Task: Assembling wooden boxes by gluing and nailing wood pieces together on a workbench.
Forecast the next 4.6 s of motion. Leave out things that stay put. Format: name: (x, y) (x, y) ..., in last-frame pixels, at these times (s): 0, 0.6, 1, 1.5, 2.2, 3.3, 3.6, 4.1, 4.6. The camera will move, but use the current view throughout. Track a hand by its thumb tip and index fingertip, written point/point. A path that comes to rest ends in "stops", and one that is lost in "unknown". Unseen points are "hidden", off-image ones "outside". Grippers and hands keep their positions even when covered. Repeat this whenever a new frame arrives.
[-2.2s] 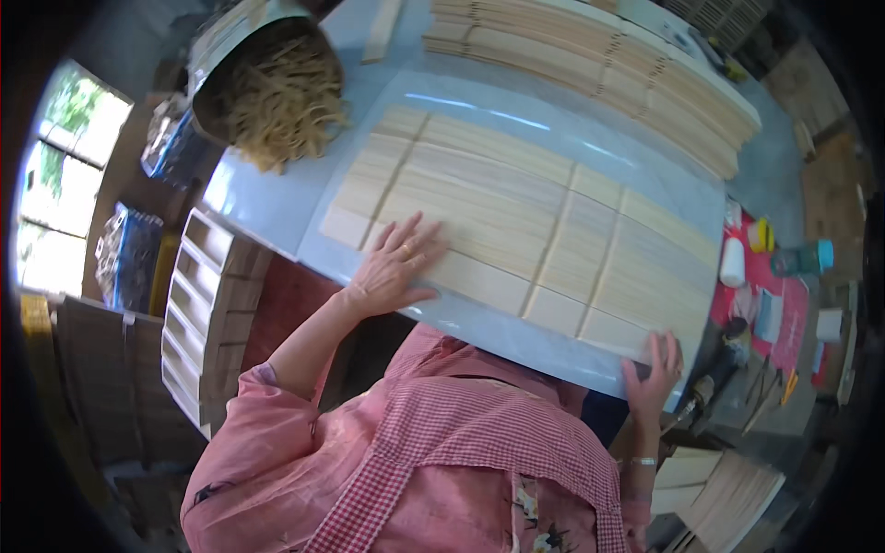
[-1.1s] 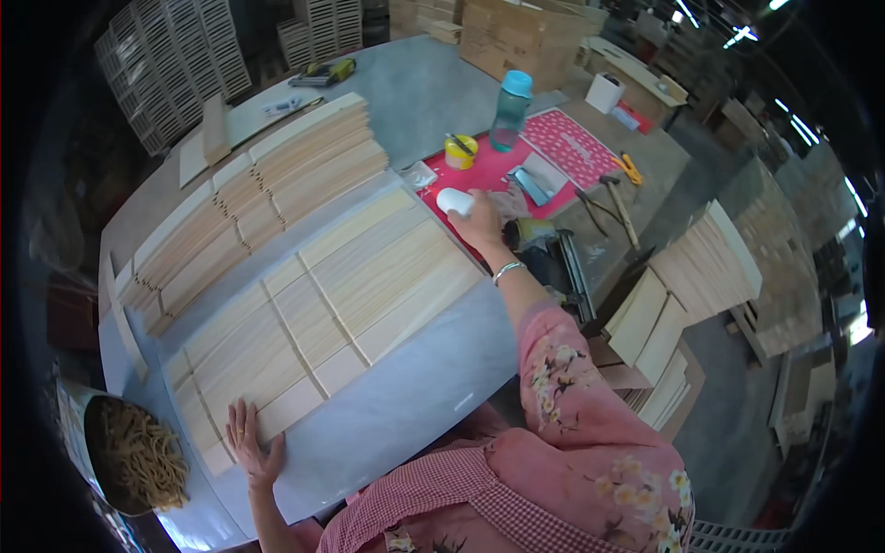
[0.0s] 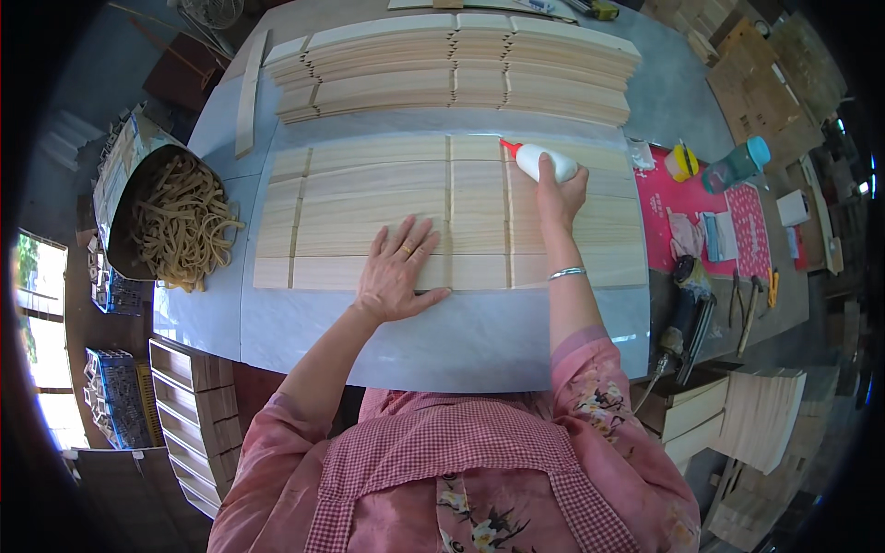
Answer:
white glue bottle with red nozzle: (543, 163) (557, 276) (567, 316) (474, 307) (560, 312) (523, 277) (601, 227) (554, 162) (558, 237)
small pink rag: (686, 235) (686, 235) (686, 235) (686, 231) (567, 253) (676, 224) stops
left hand: (444, 291)/(434, 233) (441, 286)/(429, 229) (437, 281)/(424, 228) (451, 292)/(473, 287) (546, 328)/(540, 294) (536, 267)/(533, 245) (489, 296)/(481, 231) (437, 293)/(427, 223) (438, 291)/(427, 222)
right hand: (545, 157)/(564, 165) (564, 271)/(580, 267) (571, 311)/(582, 304) (651, 220)/(664, 212) (572, 281)/(589, 262) (523, 304)/(538, 271) (620, 236)/(630, 211) (562, 157)/(578, 159) (567, 233)/(587, 228)

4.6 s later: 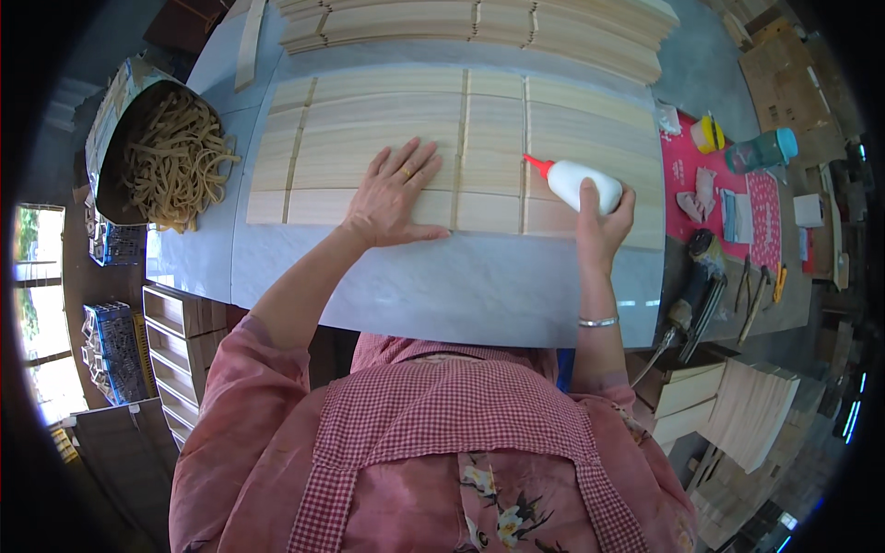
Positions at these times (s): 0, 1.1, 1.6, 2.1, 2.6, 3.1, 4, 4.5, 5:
white glue bottle with red nozzle: (581, 185) (521, 88) (523, 150) (523, 251) (476, 151) (363, 79) (343, 151) (337, 213) (298, 140)
right hand: (587, 184)/(609, 183) (528, 81)/(548, 89) (531, 142)/(552, 145) (535, 248)/(554, 239) (496, 145)/(506, 139) (360, 69)/(389, 69) (335, 146)/(366, 133) (330, 208)/(360, 187) (287, 124)/(307, 103)

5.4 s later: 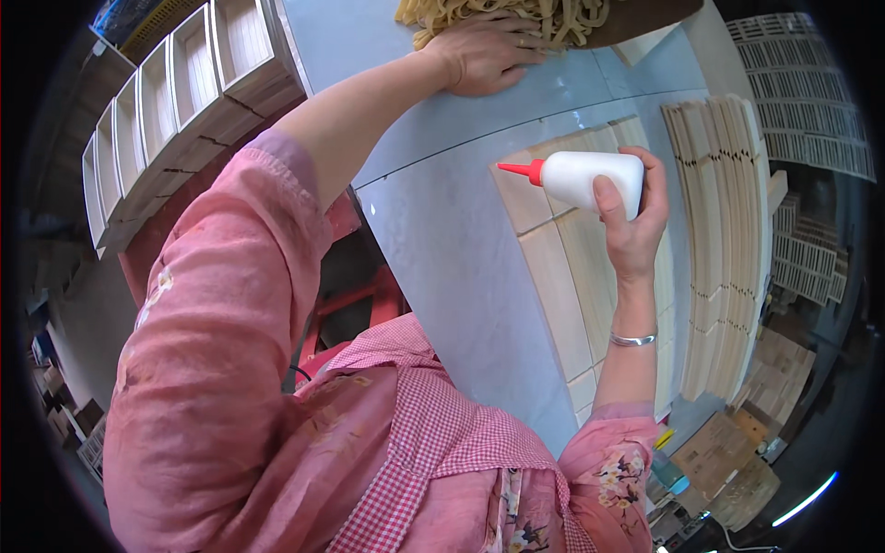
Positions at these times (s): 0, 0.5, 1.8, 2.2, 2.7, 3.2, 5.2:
white glue bottle with red nozzle: (589, 181) (597, 172) (666, 155) (674, 151) (683, 148) (667, 243) hidden
right hand: (597, 181)/(621, 153) (602, 170)/(626, 142) (670, 149)/(695, 142) (676, 145)/(701, 142) (686, 141)/(709, 145) (691, 261)/(686, 252) (631, 149)/(612, 131)

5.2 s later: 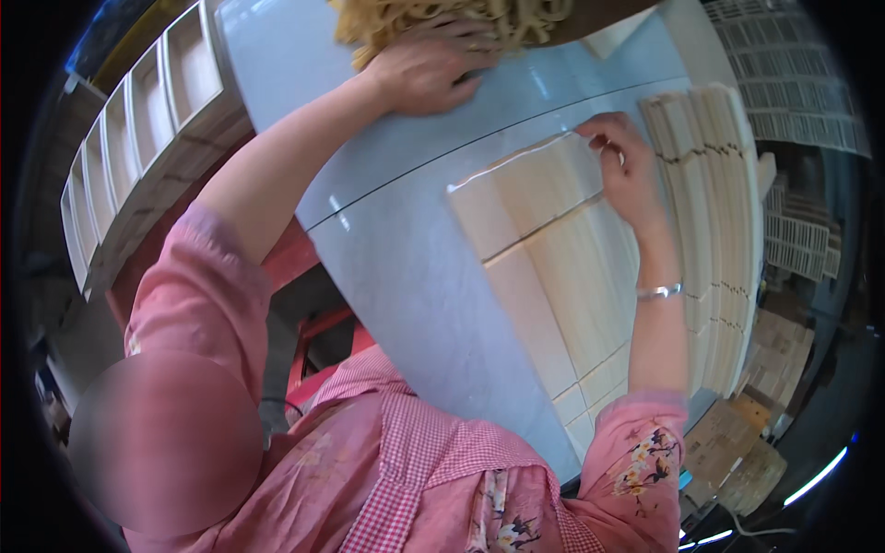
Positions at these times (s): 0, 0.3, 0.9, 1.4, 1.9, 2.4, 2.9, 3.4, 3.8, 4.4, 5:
grooved wooden box-side strip: (543, 339) (543, 339) (543, 339) (543, 339) (543, 339) (543, 339) (543, 339) (513, 373) (584, 352) (572, 336) (522, 383)
left hand: (459, 80)/(477, 60) (467, 75)/(484, 53) (463, 72)/(481, 53) (467, 74)/(484, 57) (434, 69)/(454, 46) (420, 61)/(446, 42) (482, 299)/(529, 268) (420, 283)/(468, 259) (432, 273)/(439, 268) (478, 269)/(495, 245) (501, 362)/(517, 341)
right hand: (601, 151)/(577, 134) (510, 199)/(468, 184) (513, 229)/(477, 212) (529, 198)/(504, 168) (542, 315)/(544, 279) (618, 453)/(624, 451) (602, 436)/(618, 433) (552, 453)/(568, 448) (600, 439)/(608, 440) (561, 446)/(565, 439) (499, 427)/(511, 435)

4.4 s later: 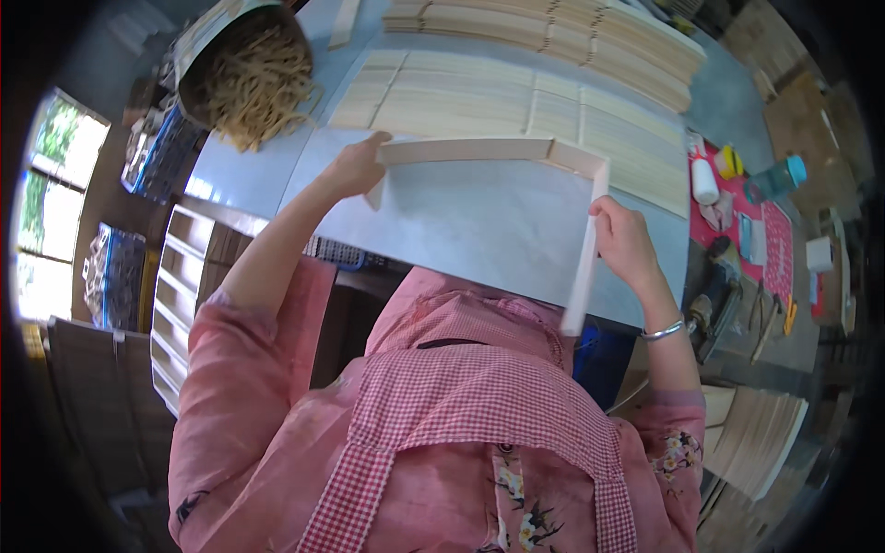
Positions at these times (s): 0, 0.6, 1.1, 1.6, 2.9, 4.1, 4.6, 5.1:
grooved wooden box-side strip: (498, 151) (506, 215) (514, 218) (515, 220) (502, 224) (506, 237) (534, 226) (545, 234)
left hand: (371, 166)/(375, 151) (434, 195)/(438, 179) (434, 198)/(447, 172) (436, 196)/(448, 172) (405, 253)/(419, 177) (405, 246)/(425, 179) (442, 239)/(455, 168) (306, 129)/(313, 119)
right hand: (595, 226)/(590, 217) (506, 252)/(516, 246) (524, 256)/(533, 250) (520, 252)/(530, 246) (586, 262)/(601, 192) (586, 295)/(608, 221) (612, 294)/(632, 222) (621, 306)/(637, 236)

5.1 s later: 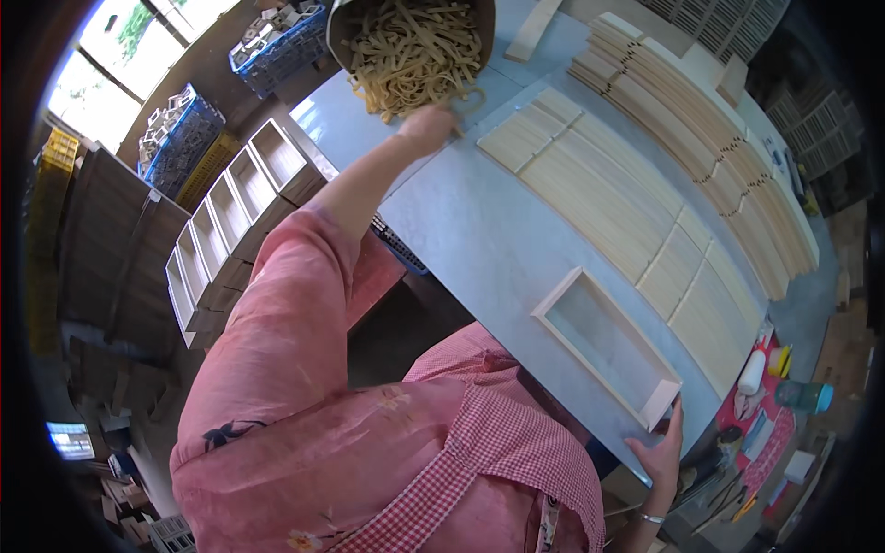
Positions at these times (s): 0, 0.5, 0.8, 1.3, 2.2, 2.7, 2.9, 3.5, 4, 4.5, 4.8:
tan rubber band: (454, 122) (520, 191) (613, 386) (626, 336) (588, 361) (586, 368) (587, 367) (588, 365) hidden hidden hidden
left hand: (447, 125)/(458, 118) (527, 192)/(538, 175) (600, 395)/(603, 382) (504, 316)/(546, 266) (510, 312)/(518, 290) (512, 296)/(521, 291) (515, 292)/(530, 292) (526, 283)/(536, 281) (555, 268)/(546, 281) (550, 272)/(552, 274) (541, 272)/(563, 250)
right hand: (630, 444)/(678, 396) (657, 413)/(693, 384) (584, 404)/(605, 397) (641, 438)/(681, 427) (628, 424)/(648, 436) (639, 423)/(639, 423) (648, 416)/(658, 392) (668, 401)/(680, 387) (678, 382)/(664, 381) stops

